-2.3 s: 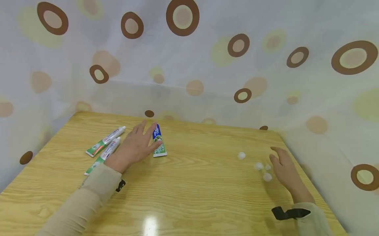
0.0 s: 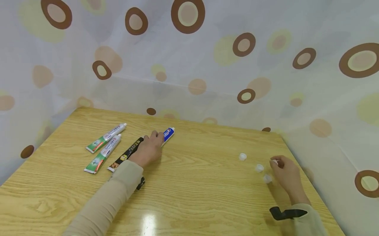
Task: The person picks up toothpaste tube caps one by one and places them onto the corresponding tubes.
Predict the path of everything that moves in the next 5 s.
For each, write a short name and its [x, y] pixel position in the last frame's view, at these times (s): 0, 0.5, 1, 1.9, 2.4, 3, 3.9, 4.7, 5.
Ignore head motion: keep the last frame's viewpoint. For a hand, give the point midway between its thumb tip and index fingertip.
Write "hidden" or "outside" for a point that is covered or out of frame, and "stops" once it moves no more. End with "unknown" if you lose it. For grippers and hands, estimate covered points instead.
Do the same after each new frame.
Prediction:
blue and green toothpaste tube: [160, 141] [162, 144] [162, 144] [171, 146] [174, 145] [177, 143] [178, 144] [184, 145] [186, 146]
small white toothpaste cap: [275, 162] [269, 155] [266, 156] [254, 153] [247, 149] [242, 146] [237, 145] [226, 145] [221, 146]
left hand: [167, 142] [166, 142] [168, 144] [179, 145] [183, 144] [185, 143] [187, 144] [193, 144] [195, 146]
right hand: [271, 158] [267, 152] [265, 153] [256, 150] [250, 146] [245, 143] [240, 142] [230, 143] [225, 144]

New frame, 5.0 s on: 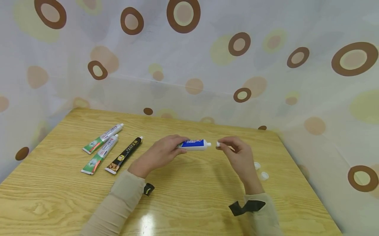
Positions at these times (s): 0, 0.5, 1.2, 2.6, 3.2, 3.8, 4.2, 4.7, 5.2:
blue and green toothpaste tube: [184, 146] [184, 146] [184, 148] [185, 153] [184, 151] [183, 150] [184, 152] stops
small white toothpaste cap: [218, 144] [212, 146] [210, 148] [212, 151] [210, 151] [211, 151] [211, 153] [209, 152] [210, 155]
left hand: [193, 145] [193, 145] [193, 147] [196, 151] [195, 150] [194, 149] [195, 151] stops
right hand: [222, 142] [216, 144] [214, 147] [215, 146] [214, 150] stops

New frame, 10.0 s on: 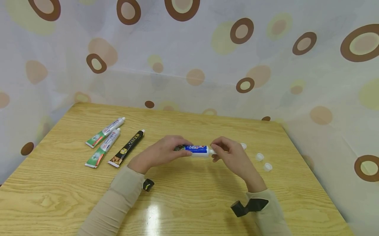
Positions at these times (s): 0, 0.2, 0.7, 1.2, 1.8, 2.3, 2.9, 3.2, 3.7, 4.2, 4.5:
small white toothpaste cap: [213, 151] [212, 151] [219, 145] [211, 148] [213, 148] [214, 148] [214, 150] [214, 150] [214, 150] [213, 152] [213, 154]
right hand: [214, 146] [214, 146] [220, 143] [214, 145] [215, 145] [214, 148] [214, 150] [214, 150] [214, 150] [212, 153] [213, 155]

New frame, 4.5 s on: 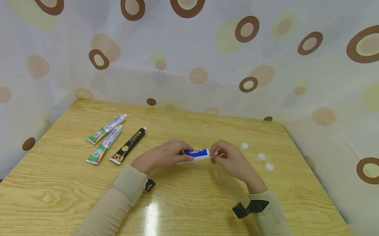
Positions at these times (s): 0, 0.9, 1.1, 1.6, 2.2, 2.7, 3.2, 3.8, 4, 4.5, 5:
right hand: [215, 154] [215, 155] [215, 155] [215, 155] [215, 150] [217, 146] [218, 146] [218, 150] [218, 150] [217, 147] [214, 150]

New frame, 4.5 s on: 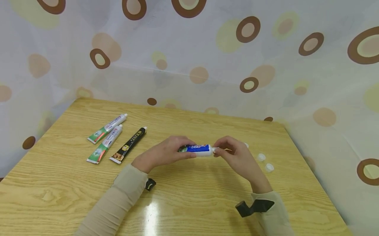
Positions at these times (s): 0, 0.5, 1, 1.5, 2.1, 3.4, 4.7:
blue and green toothpaste tube: [189, 150] [190, 157] [190, 163] [190, 160] [189, 152] [189, 148] [189, 149]
small white toothpaste cap: [214, 150] [215, 158] [215, 166] [215, 162] [215, 152] [215, 148] [215, 147]
left hand: [201, 150] [201, 156] [201, 163] [201, 161] [200, 152] [201, 148] [200, 149]
right hand: [217, 147] [214, 150] [213, 157] [215, 159] [218, 152] [217, 145] [218, 145]

